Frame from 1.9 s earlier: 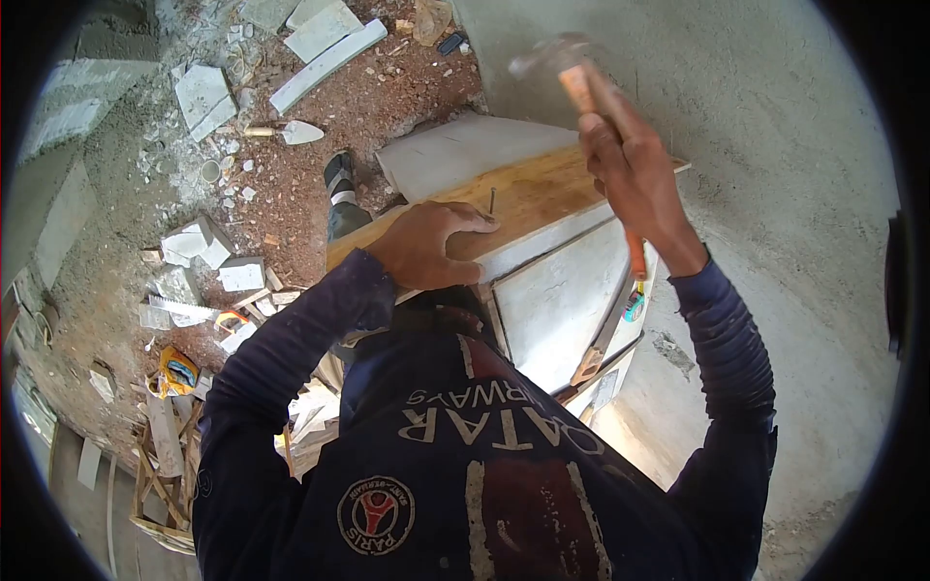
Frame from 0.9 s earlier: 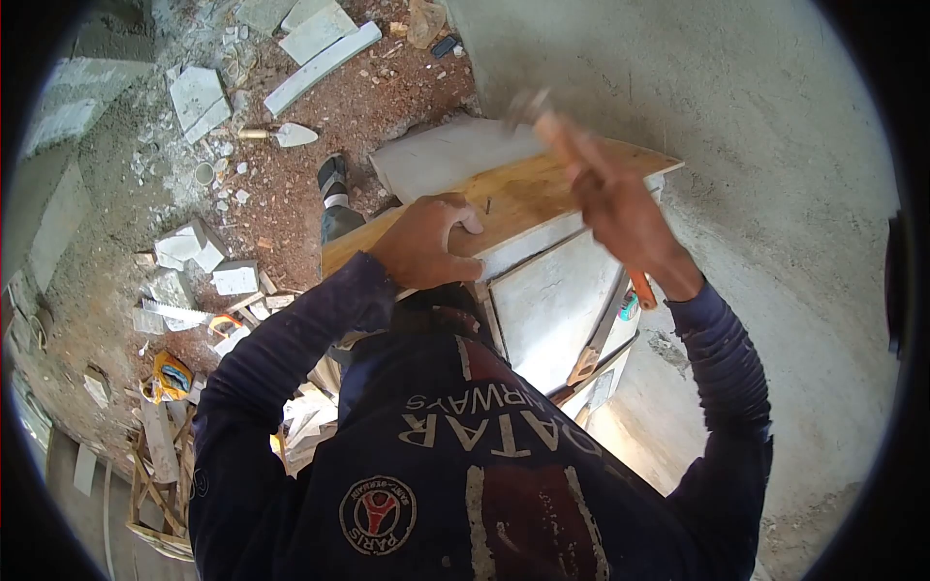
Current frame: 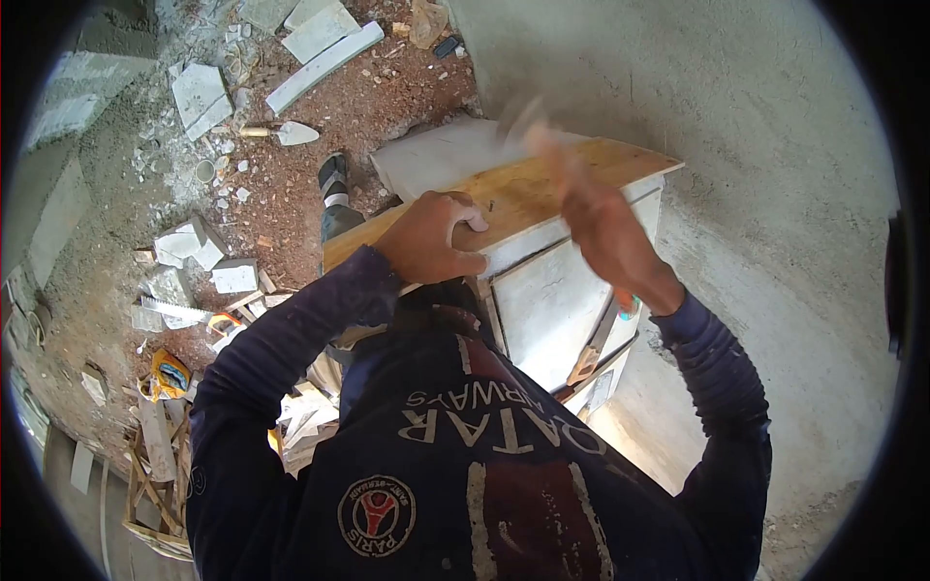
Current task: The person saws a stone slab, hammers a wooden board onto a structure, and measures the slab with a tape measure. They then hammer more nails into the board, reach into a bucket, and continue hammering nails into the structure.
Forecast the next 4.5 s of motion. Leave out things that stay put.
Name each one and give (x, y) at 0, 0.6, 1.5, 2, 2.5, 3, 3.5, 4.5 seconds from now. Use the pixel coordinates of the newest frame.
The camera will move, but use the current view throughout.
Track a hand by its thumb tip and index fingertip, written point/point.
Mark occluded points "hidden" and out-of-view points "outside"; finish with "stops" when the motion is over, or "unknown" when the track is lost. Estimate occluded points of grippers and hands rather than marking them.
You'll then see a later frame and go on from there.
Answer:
claw hammer with orange handle: (561, 164) (566, 152) (595, 232) (566, 334) (557, 319) (553, 325) (559, 338) (552, 356)
left hand: (479, 263)/(479, 226) (479, 263)/(477, 227) (475, 263)/(476, 205) (465, 234)/(468, 188) (476, 328)/(491, 308) (512, 319)/(491, 305) (456, 342)/(454, 334) (496, 425)/(497, 416)
right hand: (571, 173)/(567, 126) (574, 186)/(573, 140) (588, 270)/(592, 243) (553, 360)/(576, 344) (547, 349)/(567, 336) (526, 373)/(550, 366) (553, 375)/(565, 373) (408, 446)/(406, 443)

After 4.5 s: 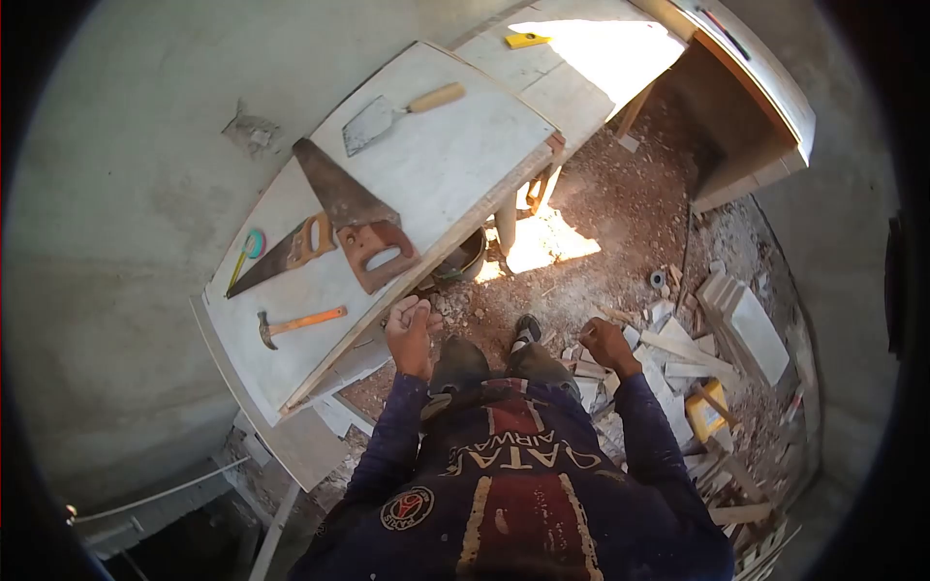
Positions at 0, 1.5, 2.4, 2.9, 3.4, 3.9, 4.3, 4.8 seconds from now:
black bucket with yellow handle: (456, 257) (456, 257) (456, 257) (458, 255) (475, 270) (551, 298) (599, 291) (599, 291)
left hand: (421, 304)/(418, 299) (486, 313)/(489, 314) (503, 312)/(493, 303) (461, 280)/(454, 267) (479, 294)/(466, 289) (566, 296)/(553, 293) (614, 332)/(606, 326) (614, 307)/(616, 304)
right hand: (580, 337)/(585, 333) (518, 259)/(525, 245) (574, 400)/(590, 389) (532, 414)/(559, 395) (531, 407)/(559, 389) (542, 412)/(567, 397) (554, 409)/(573, 397) (571, 402)/(586, 394)

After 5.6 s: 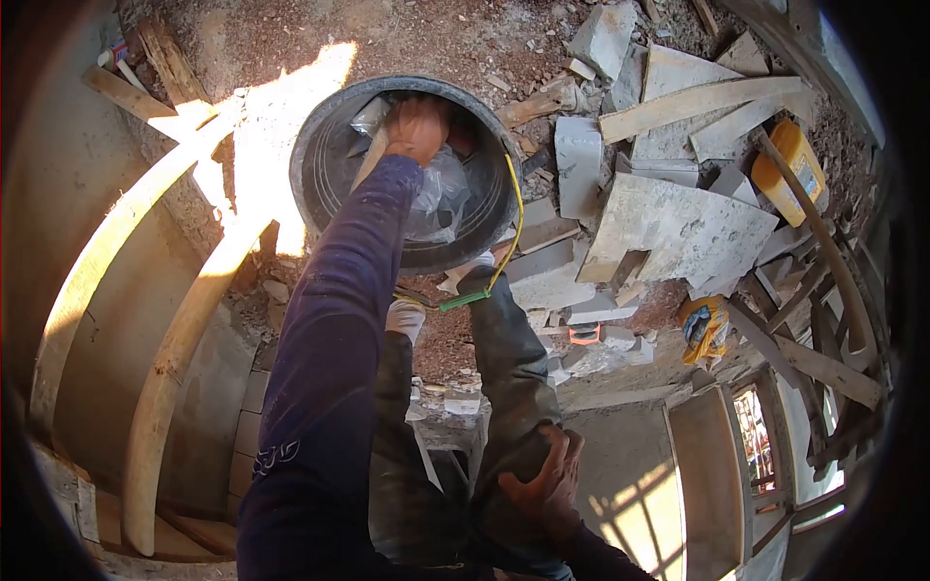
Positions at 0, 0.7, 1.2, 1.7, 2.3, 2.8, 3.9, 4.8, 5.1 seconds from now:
claw hammer with orange handle: (264, 557) (264, 557) (264, 557) (264, 557) (264, 557) (265, 553) (295, 564) (301, 566) (286, 548)
steel nail: hidden hidden (355, 412) hidden hidden (328, 564) stops
left hand: (437, 115)/(434, 110) (451, 122)/(450, 111) (357, 396)/(376, 373) outside outside (328, 559)/(328, 556) (328, 552)/(325, 553) (323, 557)/(329, 554) (318, 548)/(330, 534)
right hand: (507, 475)/(546, 429) (509, 474)/(547, 430) (478, 482)/(516, 453) outside outside (280, 563)/(267, 562) (296, 577)/(292, 568) (305, 578)/(299, 571) (287, 561)/(281, 553)

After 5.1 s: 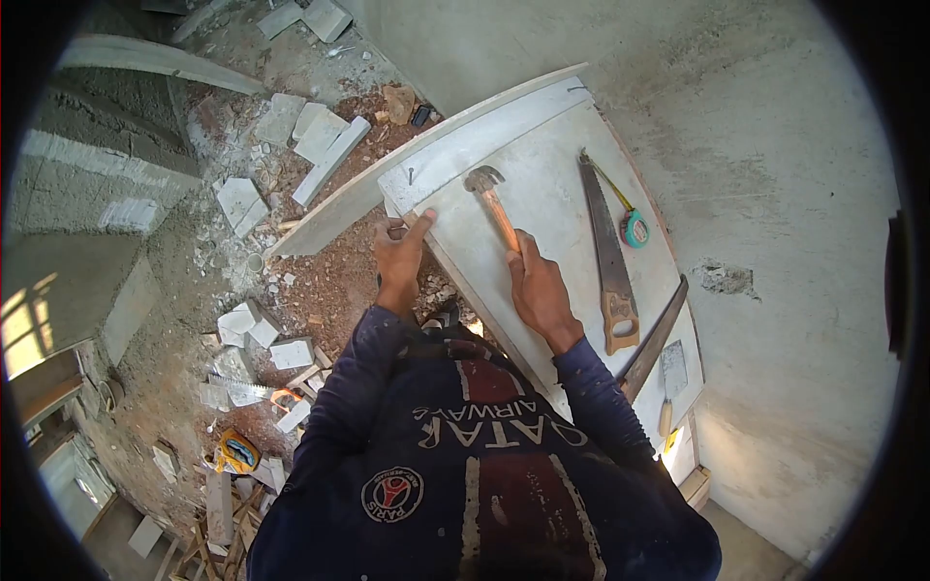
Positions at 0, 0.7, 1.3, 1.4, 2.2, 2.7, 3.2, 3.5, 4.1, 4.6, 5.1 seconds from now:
claw hammer with orange handle: (503, 222) (481, 209) (465, 212) (462, 215) (459, 212) (460, 212) (469, 204) (459, 214) (526, 239) (565, 244) (574, 244)
left hand: (431, 214)/(404, 221) (424, 209)/(382, 195) (433, 209)/(407, 174) (431, 205)/(407, 173) (427, 206)/(409, 177) (426, 202)/(407, 176) (427, 207)/(410, 182) (428, 205)/(407, 180) (390, 227)/(383, 198) (485, 132)/(488, 127) (484, 140)/(483, 134)
right hand: (513, 254)/(519, 235) (490, 243)/(493, 217) (479, 246)/(480, 212) (476, 247)/(477, 215) (474, 247)/(475, 220) (471, 244)/(473, 219) (478, 248)/(479, 218) (474, 248)/(474, 224) (535, 276)/(532, 251) (570, 283)/(565, 261) (579, 282)/(575, 260)

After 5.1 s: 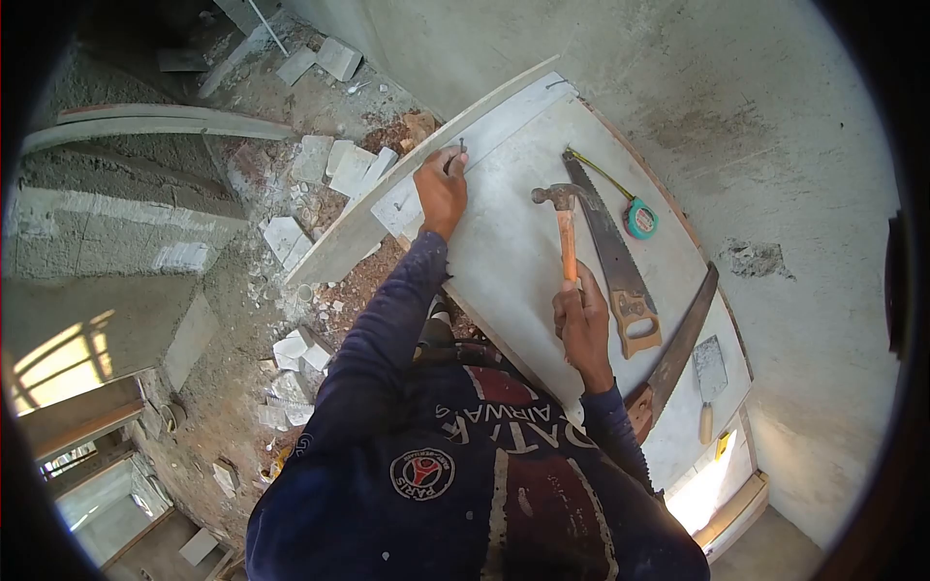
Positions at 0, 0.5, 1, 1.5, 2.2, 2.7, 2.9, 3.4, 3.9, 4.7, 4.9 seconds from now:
claw hammer with orange handle: (567, 244) (548, 222) (495, 174) (495, 157) (495, 162) (494, 166) (490, 193) (498, 189) (485, 197) (544, 288) (544, 278)
steel nail: (462, 145) (452, 150) (450, 153) (450, 153) (450, 157) stops
left hand: (461, 157)/(461, 151) (445, 162)/(451, 152) (447, 164)/(452, 154) (448, 163)/(453, 155) (447, 166)/(452, 157) (448, 167)/(450, 160) (448, 167)/(450, 162) (452, 211)/(447, 185) (454, 217)/(450, 194) (424, 280)/(420, 242) (430, 261)/(412, 218)
right hand: (567, 283)/(566, 261) (554, 261)/(554, 237) (509, 216)/(512, 185) (506, 198)/(515, 165) (505, 202)/(513, 174) (500, 205)/(511, 173) (504, 219)/(509, 199) (507, 219)/(515, 197) (496, 224)/(502, 203) (528, 380)/(550, 364) (547, 325)/(573, 309)

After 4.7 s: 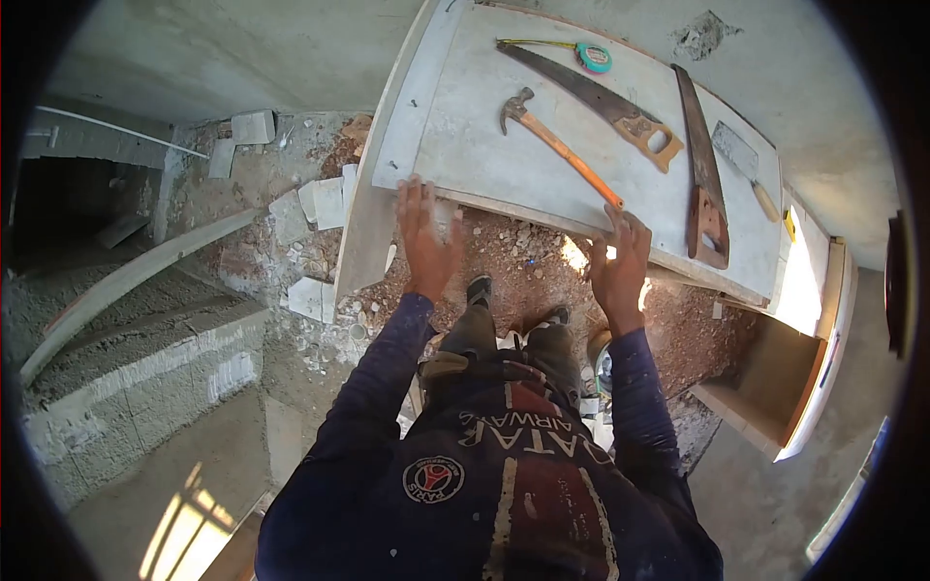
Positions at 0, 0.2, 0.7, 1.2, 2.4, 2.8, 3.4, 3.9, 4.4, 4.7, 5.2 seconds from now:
claw hammer with orange handle: (559, 148) (553, 142) (435, 165) (426, 175) (549, 169) (549, 169) (549, 169) (549, 169) (549, 169) (549, 169) (529, 155)
small bunch of nails: hidden hidden hidden hidden hidden hidden hidden (632, 370) (662, 359) (670, 318) (406, 60)
left hand: (456, 213)/(431, 183) (450, 195)/(411, 168) (452, 190)/(411, 166) (453, 191)/(413, 168) (504, 345)/(499, 336) (509, 385)/(505, 374) (508, 384)/(501, 375) (552, 383)/(549, 370) (658, 372)/(654, 363) (676, 316)/(669, 310) (415, 58)/(412, 57)
right hand: (602, 236)/(611, 207) (583, 183)/(594, 156) (470, 204)/(483, 202) (463, 207)/(478, 202) (615, 370)/(616, 368) (602, 353)/(600, 353) (599, 361)/(600, 361) (632, 378)/(631, 376) (674, 365)/(663, 357) (669, 323)/(660, 317) (560, 191)/(569, 164)

